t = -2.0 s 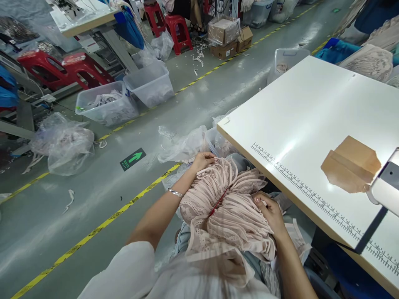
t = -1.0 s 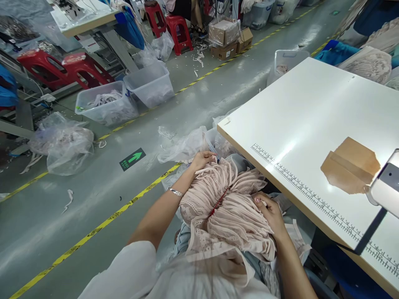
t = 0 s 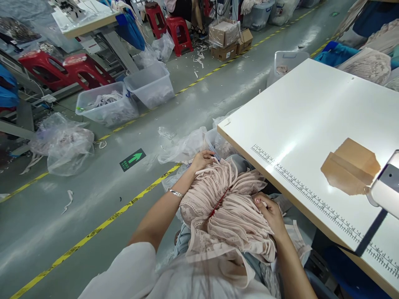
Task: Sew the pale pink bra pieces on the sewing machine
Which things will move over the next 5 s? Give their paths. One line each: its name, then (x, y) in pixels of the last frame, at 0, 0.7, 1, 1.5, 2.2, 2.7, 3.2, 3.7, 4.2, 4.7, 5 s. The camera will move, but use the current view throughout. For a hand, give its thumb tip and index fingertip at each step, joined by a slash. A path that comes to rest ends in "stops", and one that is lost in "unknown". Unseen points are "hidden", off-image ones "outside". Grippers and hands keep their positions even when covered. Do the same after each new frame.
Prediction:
left hand: (217, 160)/(215, 155) (213, 161)/(213, 158) (219, 165)/(216, 166) (220, 162)/(217, 163) (223, 162)/(221, 163) (221, 159)/(220, 162) (224, 164)/(217, 164) (218, 167)/(219, 164) (220, 159)/(216, 162) (221, 161)/(217, 163) (225, 161)/(226, 159)

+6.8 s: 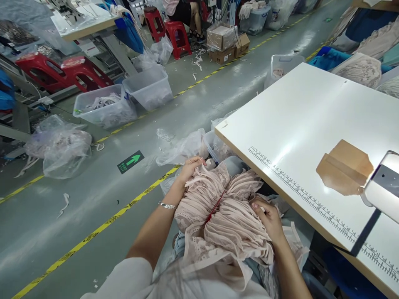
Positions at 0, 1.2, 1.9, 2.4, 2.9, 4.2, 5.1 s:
bundle of pale pink bras tied with red strip: (218, 209) (221, 211) (234, 197) (234, 190) (228, 190) (227, 191) (234, 201)
left hand: (205, 158)/(204, 165) (184, 252)/(201, 232) (266, 208)/(246, 191) (256, 186)/(239, 182) (242, 176)/(239, 177) (230, 219)/(227, 211) (167, 178)/(167, 180)
right hand: (252, 203)/(257, 215) (281, 224)/(277, 217) (299, 238)/(303, 242) (326, 247)/(326, 245) (273, 228)/(263, 220) (273, 232)/(269, 233) (254, 235)/(245, 230)

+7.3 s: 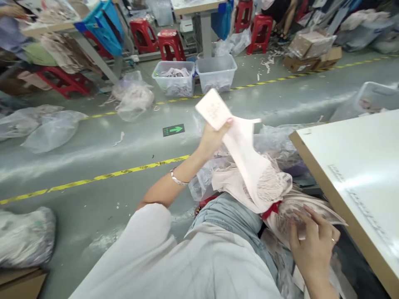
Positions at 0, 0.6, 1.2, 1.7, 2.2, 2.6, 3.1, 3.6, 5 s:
bundle of pale pink bras tied with red strip: (273, 199) (264, 191) (268, 192) (267, 189) (273, 193) (313, 217) (299, 202) (304, 200) (320, 207)
right hand: (293, 217)/(297, 210) (314, 260)/(319, 255) (341, 289)/(338, 286) (341, 285)/(329, 269) (358, 289)/(346, 269) (330, 280)/(332, 267) outside outside outside

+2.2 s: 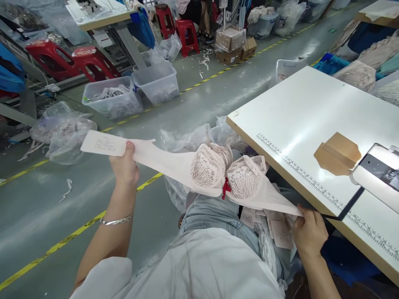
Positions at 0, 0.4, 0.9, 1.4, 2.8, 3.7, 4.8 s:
bundle of pale pink bras tied with red strip: (226, 177) (250, 184) (245, 175) (247, 172) (258, 172) (258, 169) (261, 169)
left hand: (134, 138)/(128, 140) (268, 127)/(255, 121) (323, 179)/(326, 184) (320, 200)/(339, 199) (333, 215)/(339, 197) (326, 215)/(338, 197) (327, 215)/(338, 197)
right hand: (307, 217)/(297, 208) (287, 223)/(285, 212) outside outside (348, 184)/(344, 187) (349, 185)/(343, 187) (353, 185)/(345, 188)

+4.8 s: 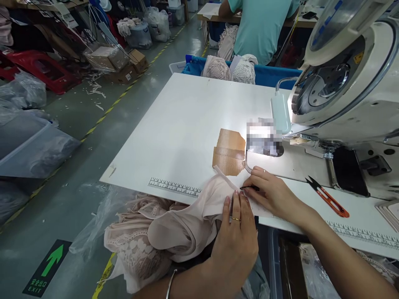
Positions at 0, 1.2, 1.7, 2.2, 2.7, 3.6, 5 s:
bundle of pale pink bras tied with red strip: (163, 237) (164, 238) (160, 240) (158, 238) (156, 240) (155, 243) (154, 237)
small black hand tool: (241, 189) (242, 190) (251, 192) (252, 186) (261, 201) (275, 197) (239, 199)
left hand: (250, 221)/(247, 199) (252, 220)/(248, 199) (250, 220)/(246, 197) (238, 224)/(244, 203) (240, 223)/(246, 202) (235, 211)/(240, 206) (237, 230)/(239, 207)
right hand: (247, 186)/(245, 191) (246, 187)/(243, 193) (253, 189)/(254, 193) (253, 188)/(255, 188) (264, 203)/(264, 204) (276, 200)/(277, 201) (239, 200)/(240, 206)

